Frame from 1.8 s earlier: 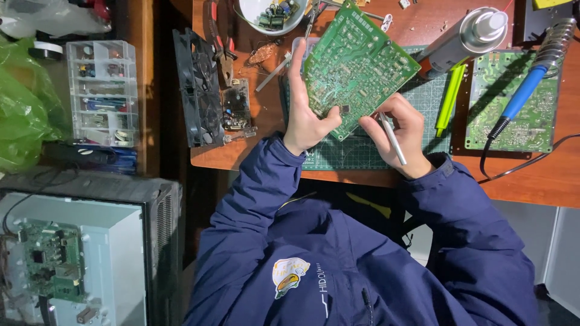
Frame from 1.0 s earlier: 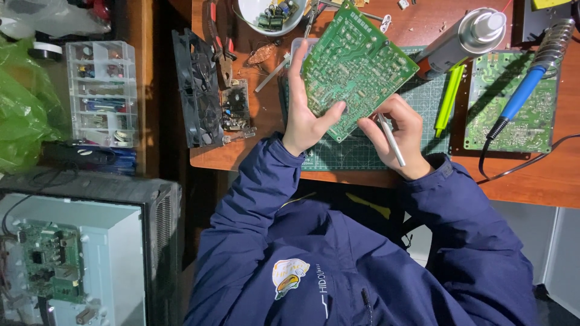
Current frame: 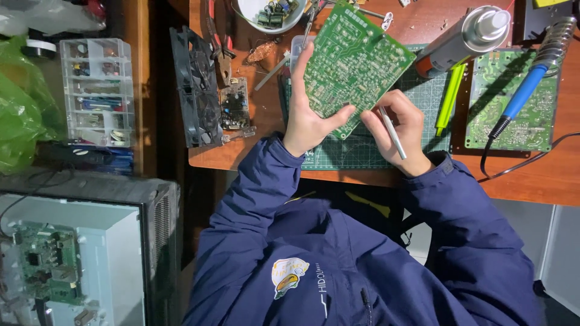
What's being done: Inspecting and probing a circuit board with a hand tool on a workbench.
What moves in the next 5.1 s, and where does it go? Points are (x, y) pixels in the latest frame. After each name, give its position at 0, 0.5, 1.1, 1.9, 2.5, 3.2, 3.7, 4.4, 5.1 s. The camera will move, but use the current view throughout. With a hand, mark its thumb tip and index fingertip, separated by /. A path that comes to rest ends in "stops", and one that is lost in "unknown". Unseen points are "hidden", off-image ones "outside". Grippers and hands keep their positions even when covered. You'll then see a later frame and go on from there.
green circuit board with a cut corner: (354, 69) (354, 68) (356, 70) (351, 71) (354, 71) (354, 78) (355, 77) (345, 65) (340, 62)
silver precision craft knife: (391, 132) (395, 133) (396, 134) (404, 129) (406, 124) (408, 126) (409, 124) (410, 116) (401, 129)
left hand: (351, 101)/(310, 50) (350, 101)/(316, 54) (344, 101)/(314, 59) (342, 105)/(307, 62) (345, 105)/(310, 58) (314, 93)/(315, 62) (312, 96)/(316, 67) (309, 86)/(293, 51) (335, 106)/(294, 54)
right hand: (363, 111)/(374, 116) (372, 106)/(375, 114) (373, 105)/(376, 114) (384, 99)/(382, 103) (383, 99)/(390, 99) (386, 99)/(387, 94) (389, 98)/(390, 92) (396, 98)/(387, 93) (374, 110)/(378, 116)

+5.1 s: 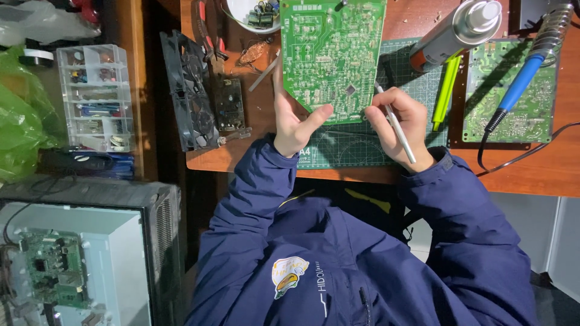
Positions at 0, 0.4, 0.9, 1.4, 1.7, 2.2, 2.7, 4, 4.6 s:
green circuit board with a cut corner: (331, 59) (333, 61) (330, 62) (326, 66) (321, 68) (315, 64) (311, 65) (294, 63) (297, 64)
silver precision craft knife: (396, 124) (390, 127) (416, 114) (412, 115) (406, 118) (403, 118) (414, 110) hidden hidden
left hand: (327, 103)/(283, 52) (338, 114)/(292, 54) (327, 102)/(280, 52) (330, 118)/(278, 63) (330, 114)/(277, 68) (330, 102)/(268, 55) (348, 115)/(349, 112) (349, 101)/(354, 97) (354, 106)/(345, 100)
right hand: (368, 106)/(372, 112) (357, 110)/(363, 112) (389, 88)/(384, 97) (388, 91)/(380, 92) (381, 98)/(375, 98) (372, 103)/(367, 101) (379, 95)/(372, 86) (378, 86)/(360, 83) (381, 85)/(366, 78)

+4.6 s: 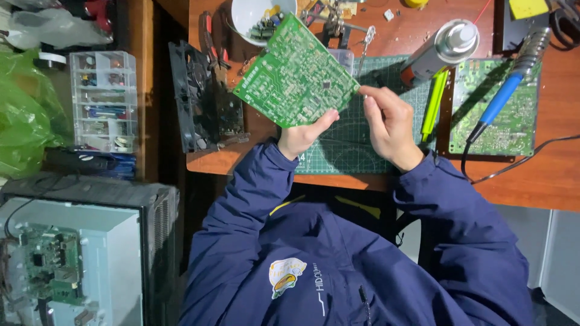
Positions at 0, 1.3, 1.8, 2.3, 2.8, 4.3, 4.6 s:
green circuit board with a cut corner: (295, 74) (296, 76) (297, 75) (299, 75) (301, 77) (316, 87) (317, 88)
left hand: (347, 115)/(339, 109) (336, 119)/(347, 109) (335, 118)/(348, 107) (340, 111)/(346, 98) (345, 122)/(340, 111) (352, 130)/(349, 103) (346, 124)/(346, 102)
right hand: (372, 96)/(359, 89) (364, 103)/(359, 95) (366, 103)/(360, 93) (364, 105)/(358, 96) (361, 105)/(353, 98) (362, 104)/(367, 102) (361, 103)/(367, 102)

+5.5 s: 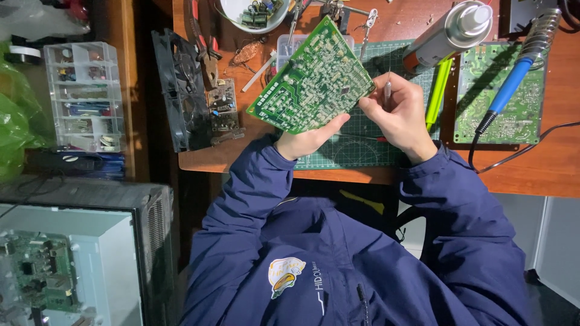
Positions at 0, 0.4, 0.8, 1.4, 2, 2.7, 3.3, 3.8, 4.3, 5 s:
green circuit board with a cut corner: (314, 80) (313, 79) (318, 84) (318, 84) (322, 83) (315, 77) (308, 67) (316, 61) (315, 64) (320, 76)
left hand: (345, 115)/(349, 92) (345, 115)/(349, 93) (343, 116)/(348, 94) (345, 116)/(350, 94) (338, 106)/(354, 86) (346, 112)/(350, 92) (318, 143)/(324, 128) (323, 113)/(341, 113) (342, 110)/(361, 110) (341, 122)/(353, 122)
right hand: (362, 96)/(367, 92) (362, 96)/(367, 92) (362, 98)/(367, 95) (364, 97)/(366, 93) (366, 98)/(367, 96) (364, 98)/(366, 96) (364, 96)/(368, 95) (373, 87)/(376, 87) (369, 90)/(368, 95) (364, 97)/(371, 90)

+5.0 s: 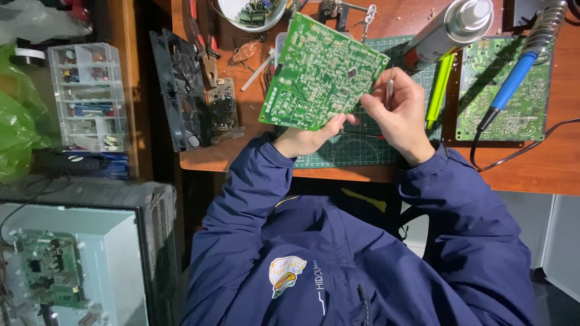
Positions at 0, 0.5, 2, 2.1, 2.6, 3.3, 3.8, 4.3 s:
green circuit board with a cut corner: (319, 73) (325, 80) (315, 67) (309, 66) (308, 71) (314, 86) (317, 87) (321, 91)
silver precision craft knife: (390, 89) (390, 87) (387, 90) (392, 87) (369, 90) (356, 125) stops
left hand: (341, 120)/(353, 120) (339, 133)/(356, 125) (339, 113)/(353, 124) (334, 112)/(351, 123) (340, 114)/(350, 106) (326, 103)/(350, 94) (334, 107)/(356, 107) (342, 118)/(351, 92)
right hand: (364, 94)/(370, 87) (364, 96)/(372, 89) (364, 93)/(369, 83) (375, 86)/(378, 78) (368, 92)/(354, 96) (355, 99)/(343, 110) stops

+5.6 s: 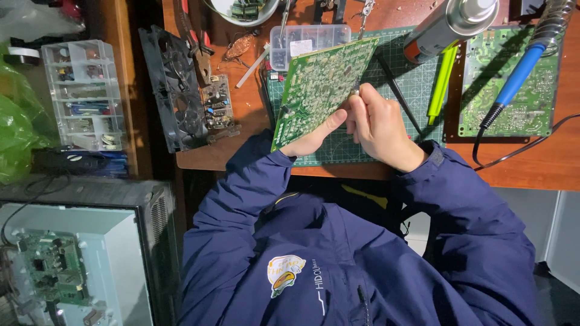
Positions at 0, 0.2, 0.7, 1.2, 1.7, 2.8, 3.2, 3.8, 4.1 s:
green circuit board with a cut corner: (321, 89) (322, 89) (324, 90) (325, 92) (318, 92) (317, 82) (324, 84) (328, 93) (318, 76)
silver precision craft knife: (355, 93) (356, 93) (356, 93) (357, 95) (355, 95) (394, 87) stops
left hand: (290, 152)/(302, 127) (287, 156)/(300, 130) (285, 160)/(298, 134) (323, 119)/(340, 88) (343, 118)/(362, 84) (334, 114)/(352, 100) (334, 121)/(353, 106) (333, 118)/(351, 98) (338, 124)/(350, 97)
right hand: (355, 97)/(349, 114) (355, 97)/(350, 115) (355, 97)/(351, 112) (354, 98)/(352, 112) (354, 99)/(351, 113) (365, 92)/(370, 90) (366, 98)/(375, 102) (369, 99)/(376, 105) (368, 95)/(374, 102)

